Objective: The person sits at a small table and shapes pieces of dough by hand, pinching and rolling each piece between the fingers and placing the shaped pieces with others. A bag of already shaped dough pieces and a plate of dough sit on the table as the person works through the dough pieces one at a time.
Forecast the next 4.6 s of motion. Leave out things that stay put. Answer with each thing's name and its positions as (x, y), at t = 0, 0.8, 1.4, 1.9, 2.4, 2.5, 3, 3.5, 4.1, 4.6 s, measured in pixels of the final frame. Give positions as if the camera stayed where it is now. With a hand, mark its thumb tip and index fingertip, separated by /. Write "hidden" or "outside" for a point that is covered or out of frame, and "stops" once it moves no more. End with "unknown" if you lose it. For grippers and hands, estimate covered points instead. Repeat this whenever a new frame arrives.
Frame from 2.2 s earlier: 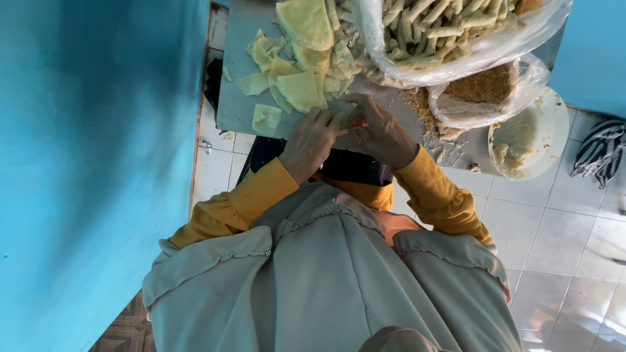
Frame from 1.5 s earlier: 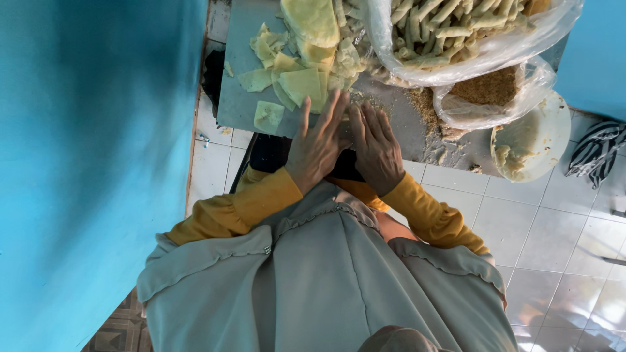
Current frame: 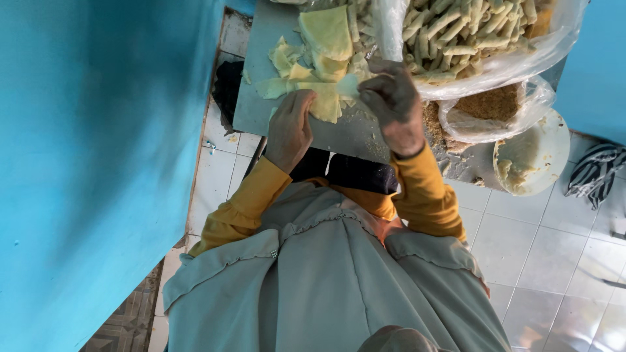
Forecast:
pale yellow dough wrapper: (335, 88) (353, 142) (351, 143) (352, 142) (349, 141) (347, 137) (354, 141) (353, 142) (344, 139) (351, 142)
left hand: (307, 107)/(313, 95) (339, 161)/(341, 152) (336, 160)/(339, 152) (338, 158)/(342, 149) (339, 158)/(343, 149) (339, 158)/(343, 149) (337, 148)/(333, 143) (331, 148)/(330, 140) stops
right hand: (367, 90)/(373, 71) (478, 184)/(470, 163) (447, 203)/(436, 174) (371, 149)/(353, 126) (362, 145)/(350, 122) (357, 149)/(343, 124) (475, 128)/(458, 119) (450, 101)/(456, 88) (343, 146)/(347, 141) (372, 148)/(373, 129)

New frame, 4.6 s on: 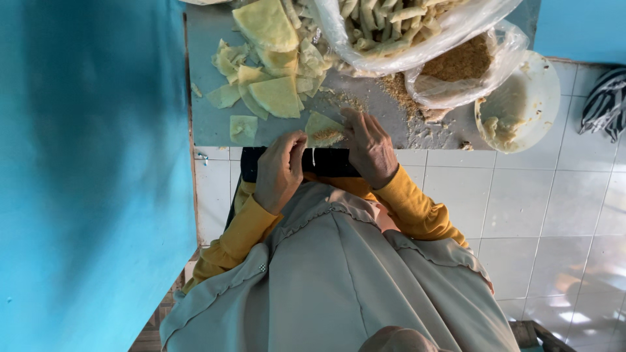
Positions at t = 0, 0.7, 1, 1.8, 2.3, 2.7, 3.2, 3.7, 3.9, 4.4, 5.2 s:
pale yellow dough wrapper: (324, 130) (318, 126) (319, 125) (317, 122) (318, 119) (318, 113) (318, 116) (320, 130) (318, 116) hidden hidden
left hand: (301, 144)/(302, 134) (312, 149)/(315, 136) (312, 152)/(317, 137) (318, 143)/(319, 130) (315, 136)/(316, 125) (318, 129)/(315, 124) (312, 138)/(314, 121) (330, 141)/(313, 108) (299, 126)/(281, 93) (266, 114)/(260, 87) (275, 124)/(278, 102)
right hand: (349, 131)/(345, 111) (340, 135)/(332, 114) (334, 145)/(324, 121) (328, 139)/(321, 115) (333, 129)/(322, 105) (328, 128)/(321, 91) (336, 131)/(320, 103) (333, 138)/(324, 106) (337, 123)/(326, 88) (356, 62)/(339, 33) (297, 82)/(293, 51)

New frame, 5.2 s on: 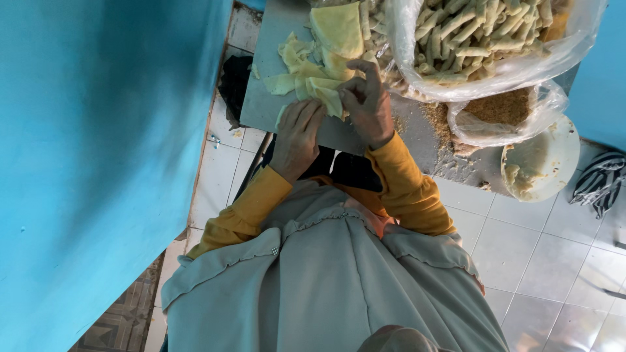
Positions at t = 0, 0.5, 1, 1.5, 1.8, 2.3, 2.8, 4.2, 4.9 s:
pale yellow dough wrapper: (327, 95) (376, 100) (369, 124) (364, 130) (360, 132) (363, 126) (365, 140) stops
left hand: (313, 126)/(322, 106) (316, 125)/(325, 104) (355, 126)/(363, 119) (357, 133)/(355, 122) (362, 138)/(357, 134) (355, 136)/(353, 132) (349, 134)/(351, 130) (342, 158)/(346, 151) (341, 155)/(346, 150)
right hand: (344, 92)/(349, 64) (394, 106)/(414, 83) (374, 129)/(393, 105) (373, 132)/(391, 109) (369, 134)/(387, 110) (372, 138)/(385, 117) (373, 137)/(386, 112) (461, 193)/(462, 164) (410, 153)/(385, 136)

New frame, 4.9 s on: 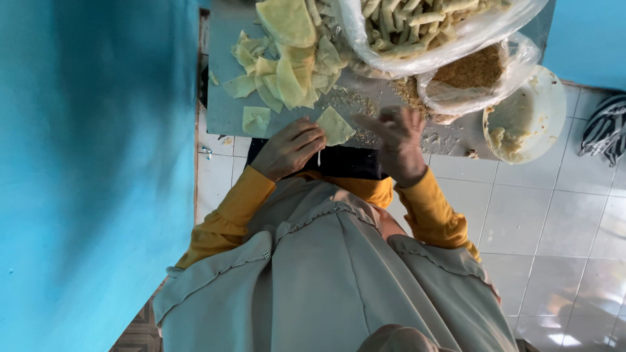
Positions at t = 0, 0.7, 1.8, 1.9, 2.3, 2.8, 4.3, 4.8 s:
right hand: (389, 131)/(359, 118) (353, 136)/(327, 113) (354, 148)/(329, 131) (355, 147)/(340, 139) (356, 135)/(342, 104) (353, 145)/(341, 135) (391, 111)/(400, 94) (355, 136)/(348, 121)

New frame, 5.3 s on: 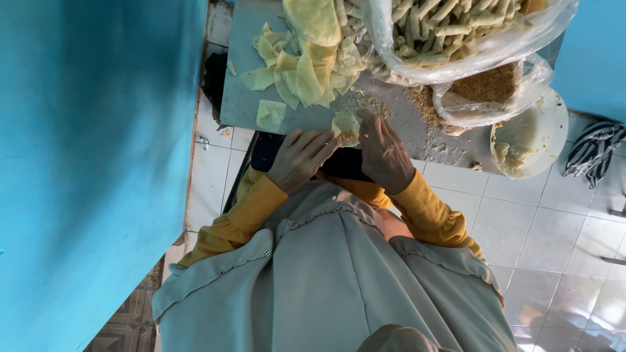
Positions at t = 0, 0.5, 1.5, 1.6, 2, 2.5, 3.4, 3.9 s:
pale yellow dough wrapper: (345, 129) (345, 126) (344, 116) (343, 118) (342, 111) (343, 127) hidden hidden
pale yellow dough wrapper: (309, 80) (309, 80) (309, 80) (309, 80) (309, 80) (309, 80) (331, 100) (345, 117)
left hand: (325, 153)/(334, 139) (331, 148)/(338, 134) (336, 131)/(338, 124) (333, 135)/(336, 126) (332, 131)/(337, 118) (345, 133)/(341, 99) (327, 91)/(322, 84) (320, 137)/(322, 121)
right hand: (364, 137)/(361, 113) (350, 148)/(350, 116) (353, 130)/(353, 97) (349, 135)/(353, 105) (350, 124)/(353, 91) (353, 133)/(351, 101) (359, 105)/(380, 64) (385, 112)/(396, 79)

